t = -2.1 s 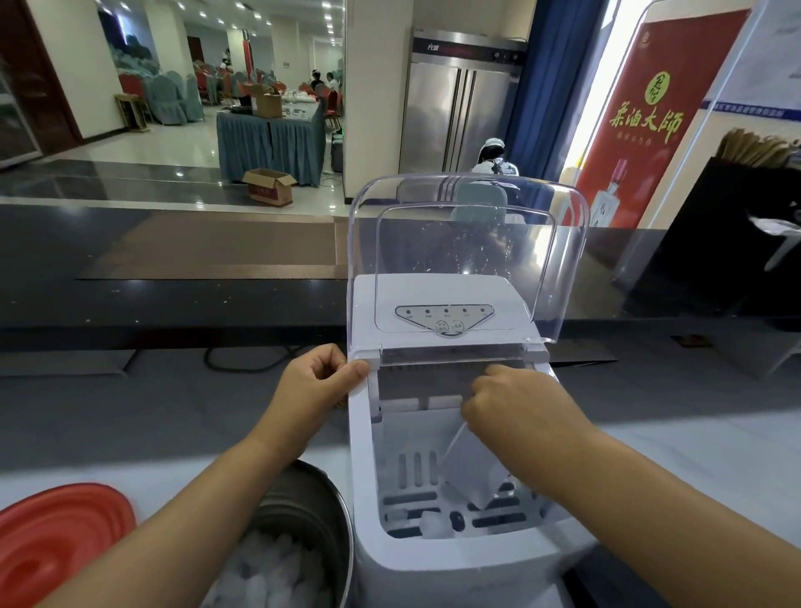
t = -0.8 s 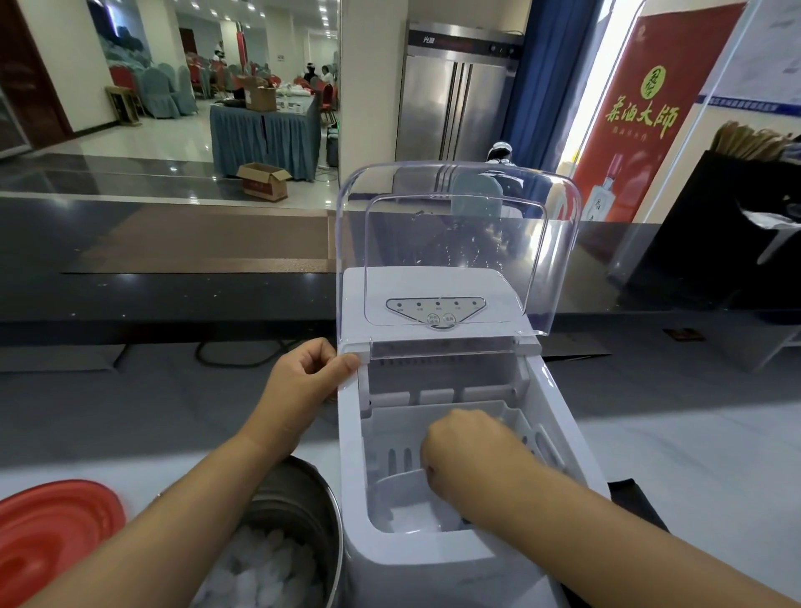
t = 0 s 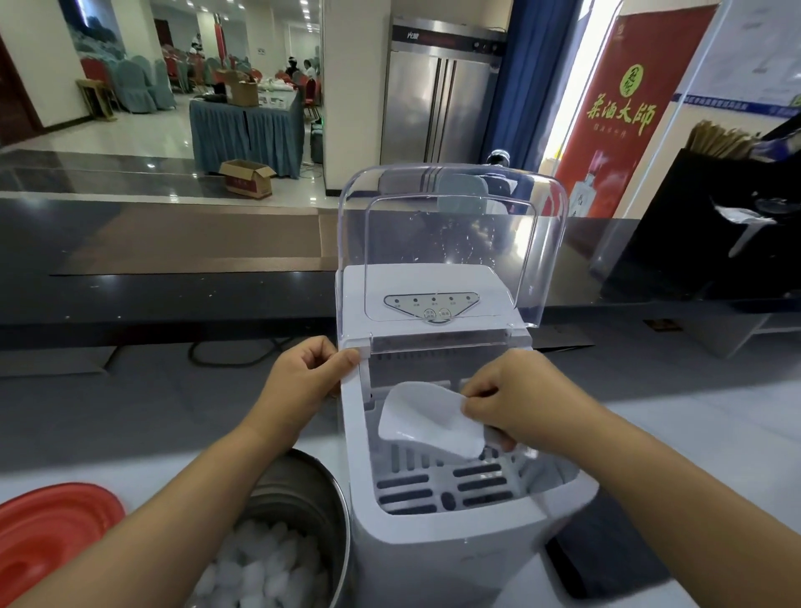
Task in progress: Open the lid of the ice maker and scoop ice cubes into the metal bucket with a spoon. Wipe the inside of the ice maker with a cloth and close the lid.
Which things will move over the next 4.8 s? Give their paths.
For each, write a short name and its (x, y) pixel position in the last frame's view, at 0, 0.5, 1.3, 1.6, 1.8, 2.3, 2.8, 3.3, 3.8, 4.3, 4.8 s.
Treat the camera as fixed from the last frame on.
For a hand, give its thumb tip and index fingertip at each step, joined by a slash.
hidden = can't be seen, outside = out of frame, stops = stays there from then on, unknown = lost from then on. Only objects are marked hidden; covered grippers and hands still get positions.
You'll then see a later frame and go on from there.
white plastic ice scoop: (444, 424) (379, 402) (224, 562) (220, 566) (245, 582) (252, 589) outside outside hidden hidden hidden
left hand: (354, 352)/(339, 372) (296, 344)/(284, 376) (205, 396)/(186, 414) (183, 401)/(163, 419) (178, 401)/(163, 419) (216, 398)/(198, 414) (254, 394)/(233, 411) (319, 370)/(291, 386) (620, 409)/(624, 455) (674, 511)/(693, 517) (574, 502)/(563, 490)
right hand: (470, 402)/(466, 422) (422, 387)/(413, 410) (284, 536)/(284, 536) (283, 541)/(282, 536) (303, 547)/(304, 527) (287, 582)/(308, 539) (266, 525)/(279, 519) (339, 391)/(323, 410) (647, 418)/(637, 428) (715, 501)/(713, 514) (674, 517)/(671, 524)

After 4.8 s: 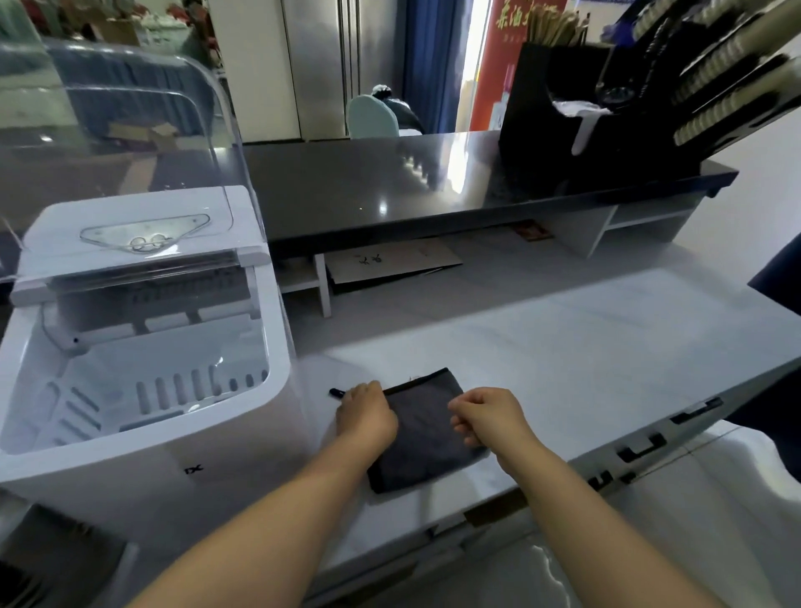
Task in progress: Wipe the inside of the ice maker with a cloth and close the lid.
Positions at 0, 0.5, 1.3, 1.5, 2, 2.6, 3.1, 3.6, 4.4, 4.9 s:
yellow and dark gray cloth: (423, 430) (424, 426) (462, 382) (507, 390) (496, 358) (535, 372) (463, 306) (480, 304) (359, 263) (204, 167)
left hand: (378, 409)/(376, 401) (427, 413)/(432, 407) (455, 361)/(456, 327) (481, 361)/(466, 306) (418, 310)/(439, 311) (537, 295)/(556, 237) (504, 204)/(497, 204) (443, 227)/(467, 206) (184, 214)/(206, 200) outside
right hand: (455, 406)/(450, 412) (449, 393)/(449, 415) (513, 293)/(509, 308) (535, 246)/(541, 266) (595, 228)/(587, 231) (569, 241)/(557, 245) (484, 335)/(467, 304) (523, 260)/(500, 287) (361, 216)/(365, 209) (193, 116)/(167, 130)

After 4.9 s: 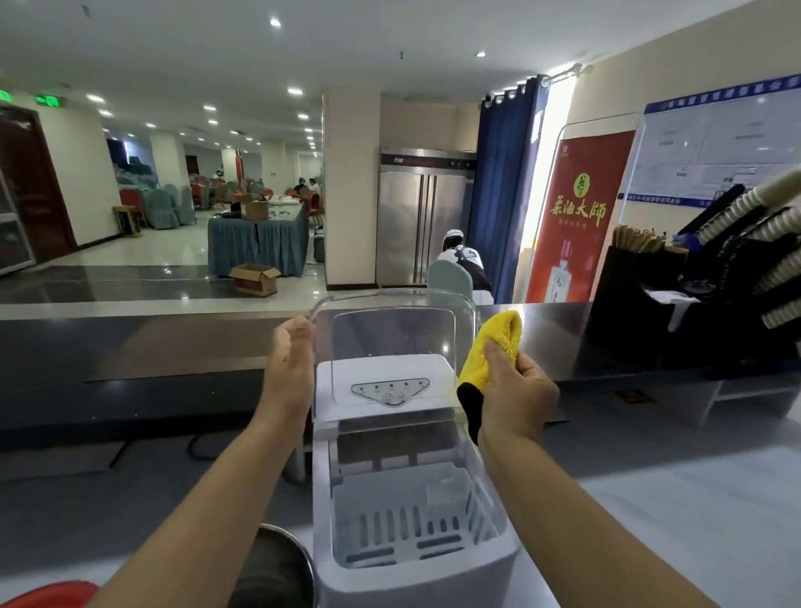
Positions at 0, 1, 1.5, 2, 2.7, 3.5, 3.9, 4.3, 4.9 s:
yellow and dark gray cloth: (487, 367) (426, 353) (379, 362) (417, 375) (392, 363) (337, 464) (337, 532) (360, 561) (450, 528)
left hand: (303, 315)/(309, 316) (303, 321)/(357, 329) (293, 322)/(355, 341) (309, 326)/(358, 342) (297, 327)/(355, 348) (310, 332)/(360, 346) (310, 335)/(361, 348) stops
right hand: (487, 339)/(480, 349) (370, 321)/(390, 309) (315, 390)/(322, 351) (376, 405)/(369, 377) (340, 398)/(332, 354) (341, 464)/(294, 450) (363, 504)/(309, 522) (377, 567)/(359, 579) (455, 574)/(450, 579)

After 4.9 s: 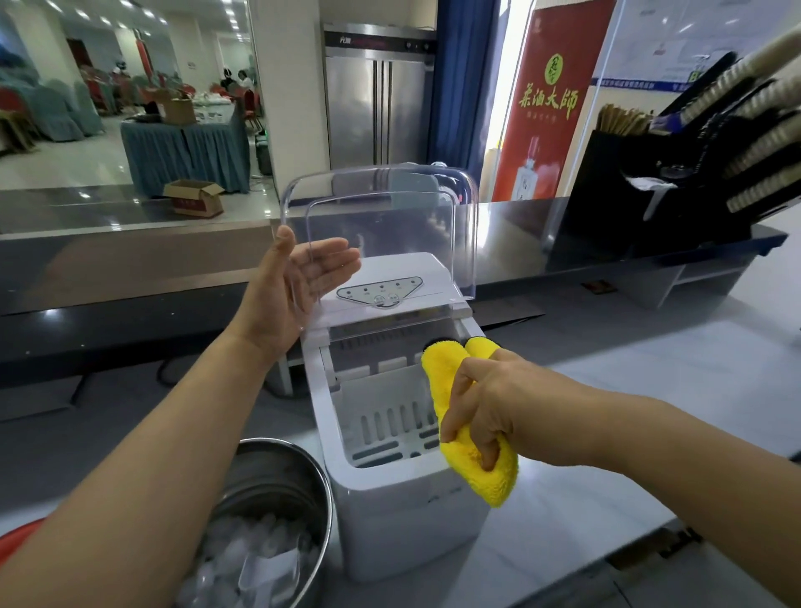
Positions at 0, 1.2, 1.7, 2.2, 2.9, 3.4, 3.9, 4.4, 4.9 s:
yellow and dark gray cloth: (467, 417) (476, 386) (450, 351) (463, 380) (353, 400) (382, 420) (360, 420) (399, 404) (370, 440)
left hand: (285, 230)/(347, 248) (284, 230)/(351, 248) (283, 228)/(351, 246) (284, 226)/(346, 247) (285, 224)/(346, 247) (291, 219)/(347, 247) (297, 222)/(341, 243) (288, 298)/(284, 291) (319, 371)/(325, 368)
right hand: (476, 458)/(471, 463) (487, 399)/(460, 400) (455, 347)/(438, 337) (455, 363)/(437, 361) (337, 377)/(323, 387) (368, 404)/(358, 411) (349, 399)/(306, 403) (372, 378)/(345, 377) (372, 430)/(392, 434)

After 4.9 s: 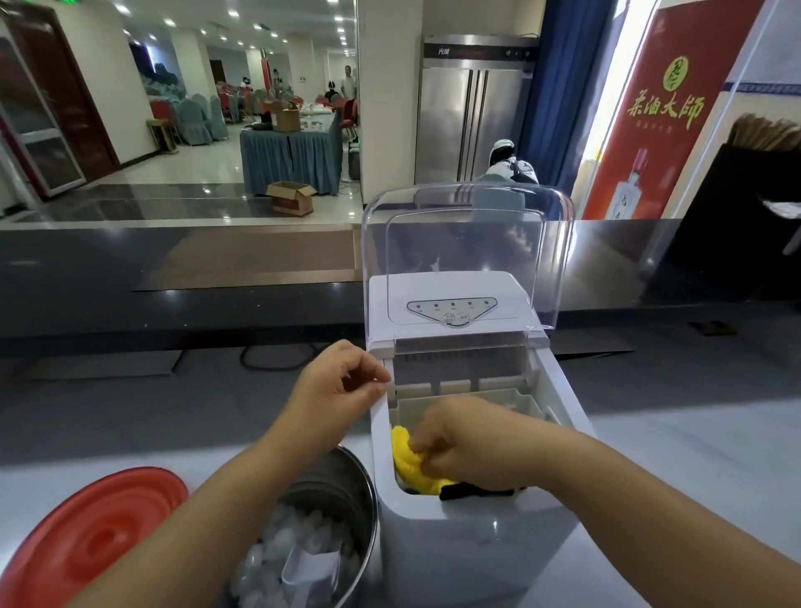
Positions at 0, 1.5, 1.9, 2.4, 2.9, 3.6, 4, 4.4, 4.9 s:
yellow and dark gray cloth: (423, 468) (473, 387) (477, 433) (515, 442) (534, 464) (471, 480) (475, 441) (514, 406) (492, 417)
left hand: (380, 385)/(387, 383) (491, 340)/(486, 328) (497, 376)/(481, 385) (542, 384)/(528, 391) (573, 447)/(547, 440) (501, 475)/(484, 482) (497, 388)/(493, 396) (522, 320)/(536, 346) (453, 469)/(402, 476)
right hand: (427, 456)/(447, 466) (478, 365)/(459, 337) (603, 343)/(586, 326) (554, 369)/(549, 355) (556, 368)/(550, 353) (551, 367)/(548, 354) (558, 367)/(554, 356) (512, 361)/(517, 355) (491, 381)/(490, 365)

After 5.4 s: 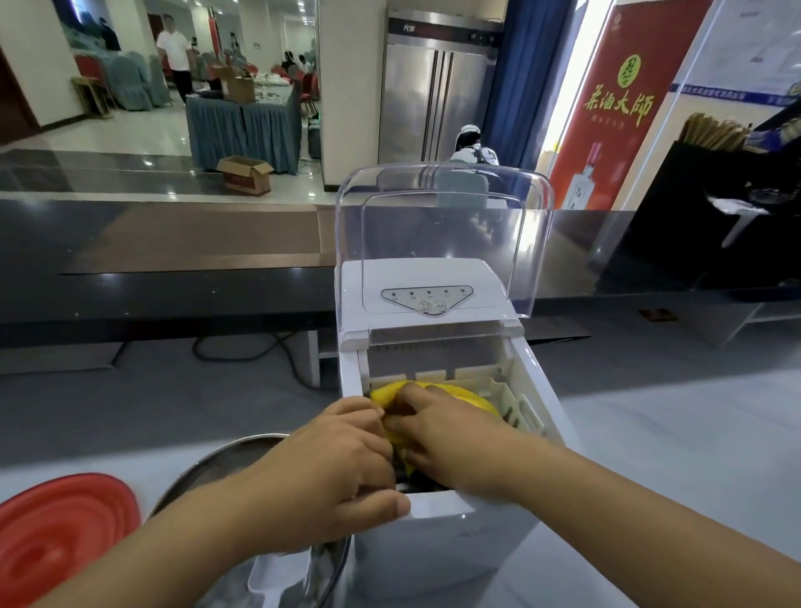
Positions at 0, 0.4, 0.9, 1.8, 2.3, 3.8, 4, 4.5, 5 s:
yellow and dark gray cloth: (429, 414) (449, 421) (460, 422) (415, 440) (436, 433) (402, 421) (408, 422) (415, 439) (444, 473)
left hand: (416, 491)/(371, 497) (420, 481)/(364, 493) (419, 487)/(370, 492) (414, 485)/(374, 491) (418, 481)/(378, 490) (398, 455)/(377, 447) (321, 386)/(324, 380) (357, 380)/(327, 394) (401, 425)/(389, 437)
right hand: (395, 440)/(374, 419) (437, 447)/(435, 419) (472, 373)/(471, 370) (393, 393)/(377, 385) (443, 387)/(427, 366) (392, 396)/(363, 372) (413, 404)/(379, 378) (401, 429)/(375, 404) (450, 453)/(411, 481)

